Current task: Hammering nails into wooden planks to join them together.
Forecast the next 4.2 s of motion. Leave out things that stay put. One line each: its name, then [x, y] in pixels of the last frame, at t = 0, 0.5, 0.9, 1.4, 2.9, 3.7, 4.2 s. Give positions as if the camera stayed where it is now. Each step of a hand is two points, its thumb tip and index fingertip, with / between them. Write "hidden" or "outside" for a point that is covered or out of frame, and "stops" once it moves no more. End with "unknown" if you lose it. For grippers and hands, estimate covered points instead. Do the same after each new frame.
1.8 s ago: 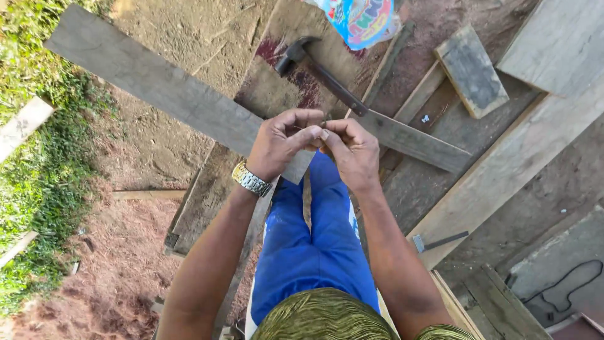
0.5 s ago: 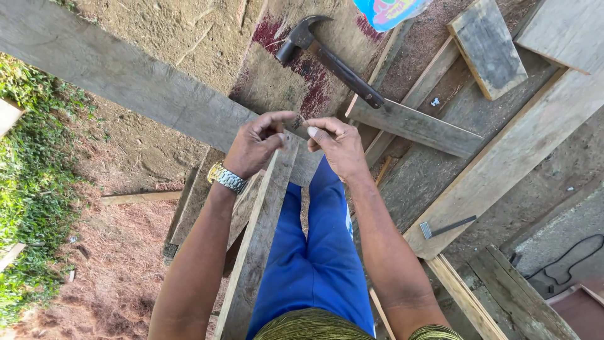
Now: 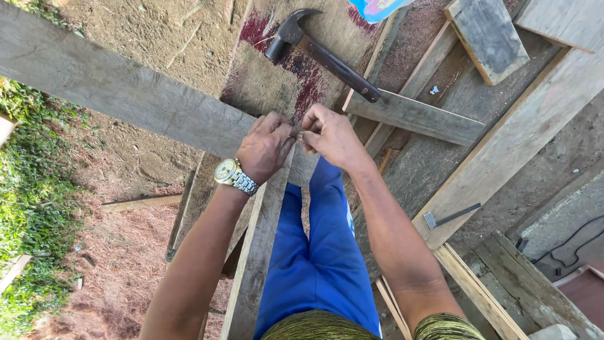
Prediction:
claw hammer with dark wooden handle: [323, 55] [319, 51] [318, 54] [370, 103] [324, 179] [332, 174] [321, 170]
frame of gray wooden planks: [208, 123] [221, 127] [224, 126] [229, 127] [229, 127] [224, 124] [219, 124]
small metal nail: [295, 135] [287, 147] [289, 145] [289, 144] [290, 142] hidden hidden
left hand: [290, 140]/[293, 132] [288, 150]/[289, 142] [288, 148]/[290, 142] [286, 146]/[289, 141] [285, 151]/[293, 147] [285, 204]/[258, 169] [284, 202]/[260, 163]
right hand: [302, 135]/[306, 129] [339, 79]/[350, 52] [330, 86]/[339, 63] [354, 157]/[368, 141] [330, 209]/[326, 216] [338, 206]/[331, 215] [331, 202]/[330, 206]

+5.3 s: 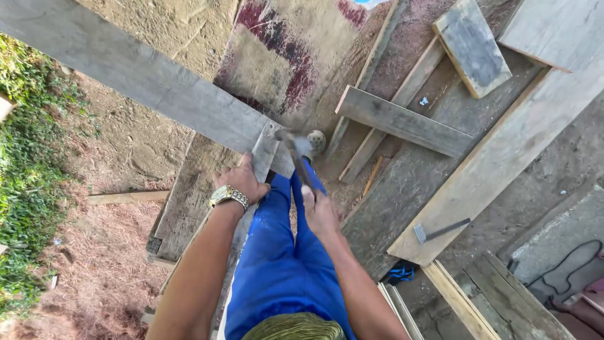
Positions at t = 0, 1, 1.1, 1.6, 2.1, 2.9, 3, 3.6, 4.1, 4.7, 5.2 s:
claw hammer with dark wooden handle: [299, 162] [365, 191] [296, 157] [296, 161] [316, 172] [323, 151] [372, 184] [304, 169] [289, 163] [299, 168] [305, 152]
frame of gray wooden planks: [208, 110] [207, 113] [206, 109] [205, 112] [204, 116] [202, 116] [199, 115] [204, 118] [199, 116] [203, 129] [190, 114]
left hand: [267, 193]/[246, 156] [262, 188]/[244, 157] [261, 190]/[244, 159] [259, 189]/[243, 160] [258, 190]/[241, 154] [257, 190]/[240, 150] [257, 191]/[240, 149] [254, 192]/[238, 148] [255, 192]/[238, 148] [253, 193]/[238, 148] [242, 177]/[228, 158]
right hand: [313, 195]/[313, 200] [330, 208]/[321, 206] [308, 186]/[309, 196] [314, 197]/[310, 200] [313, 205]/[313, 204] [319, 186]/[309, 194] [329, 195]/[314, 196] [315, 190]/[303, 200] [307, 188]/[303, 201] [305, 183]/[302, 202] [312, 174]/[313, 194]

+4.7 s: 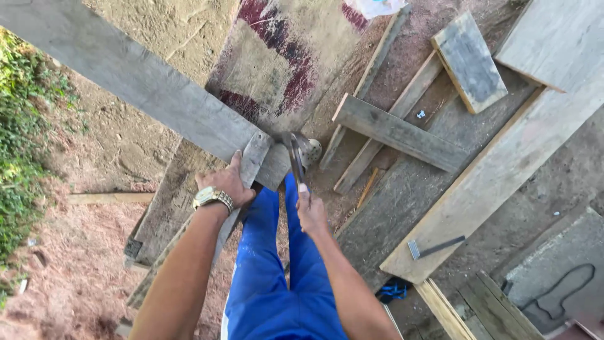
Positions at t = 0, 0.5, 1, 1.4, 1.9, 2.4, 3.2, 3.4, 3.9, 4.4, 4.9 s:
claw hammer with dark wooden handle: [296, 162] [304, 146] [300, 149] [299, 147] [299, 147] [299, 148] [298, 148] [297, 149] [297, 148] [306, 156] [306, 160]
frame of gray wooden planks: [200, 115] [188, 100] stops
small metal nail: hidden hidden hidden [256, 120] [253, 118] [256, 117] [253, 125] [253, 125] [252, 124] [262, 130] [263, 132]
left hand: [248, 184]/[235, 138] [238, 168]/[224, 148] [221, 128]/[232, 118] [253, 117]/[255, 112] [249, 116]/[256, 107] [253, 120]/[253, 114] [249, 126]/[251, 123] [249, 123]/[251, 121] [248, 123]/[251, 120] [257, 130]/[262, 126] [259, 133]/[263, 130]
right hand: [301, 178]/[297, 197] [309, 169]/[309, 189] [304, 171]/[300, 192] [300, 171]/[299, 193] [296, 171]/[299, 192] [293, 173]/[297, 189] [294, 172]/[296, 186] [293, 173]/[295, 184] [295, 171]/[296, 184] [307, 181]/[307, 200] [308, 187]/[301, 204]

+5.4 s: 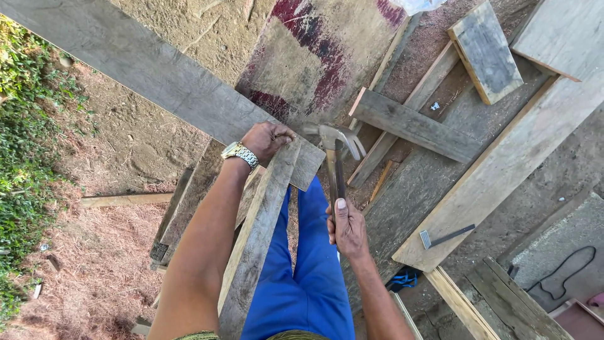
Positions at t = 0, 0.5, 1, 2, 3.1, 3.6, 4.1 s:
claw hammer with dark wooden handle: [334, 168] [334, 164] [341, 160] [322, 167] [330, 168] [330, 169] [347, 167]

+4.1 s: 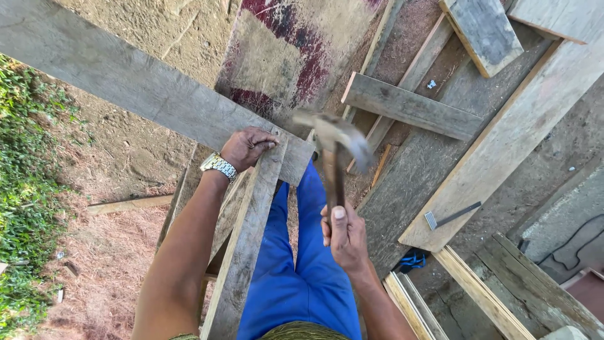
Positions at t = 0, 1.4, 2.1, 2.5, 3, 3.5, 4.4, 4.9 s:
claw hammer with dark wooden handle: [332, 165] [305, 175] [299, 170] [353, 206] [456, 270] [416, 214] [291, 170] [287, 164]
left hand: [271, 146]/[276, 141] [269, 210]/[238, 172] [268, 208]/[238, 171] [268, 205]/[238, 169] [268, 202]/[238, 167] [269, 201]/[240, 166] [270, 206]/[245, 172] [270, 204]/[247, 173]
right hand: [336, 208]/[324, 215] [319, 211]/[312, 215] [310, 199]/[306, 211] [318, 226]/[313, 216] [387, 263]/[346, 227] [362, 233]/[325, 222] [304, 192]/[299, 209] [297, 199]/[296, 210]

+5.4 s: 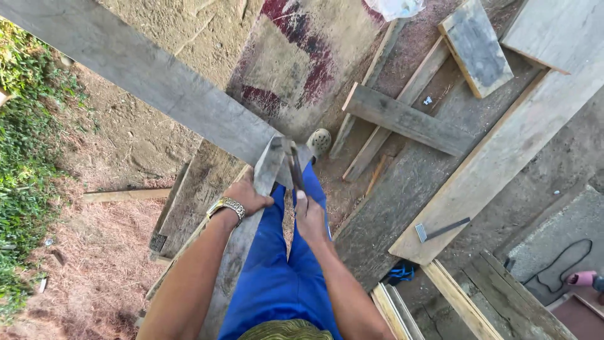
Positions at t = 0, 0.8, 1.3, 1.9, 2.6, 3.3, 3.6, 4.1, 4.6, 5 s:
claw hammer with dark wooden handle: [294, 168] [334, 172] [342, 173] [321, 141] [317, 67] [308, 69] stops
frame of gray wooden planks: [215, 115] [213, 119] [214, 120] [213, 119] [214, 126] [235, 122] [238, 121] [268, 151] [222, 190] [267, 138]
left hand: [272, 202]/[245, 166] [270, 202]/[243, 168] [269, 204]/[245, 168] [269, 206]/[244, 170] [277, 204]/[244, 173] [269, 196]/[278, 203] [275, 199]/[285, 198] [295, 214]/[269, 187] [262, 215]/[219, 183] [236, 186]/[203, 158]
right hand: [307, 197]/[301, 205] [329, 195]/[311, 206] [335, 199]/[317, 204] [325, 168]/[315, 183] [332, 110]/[345, 94] [304, 120]/[303, 115] [283, 94]/[282, 74] [274, 193]/outside outside outside/[587, 178]

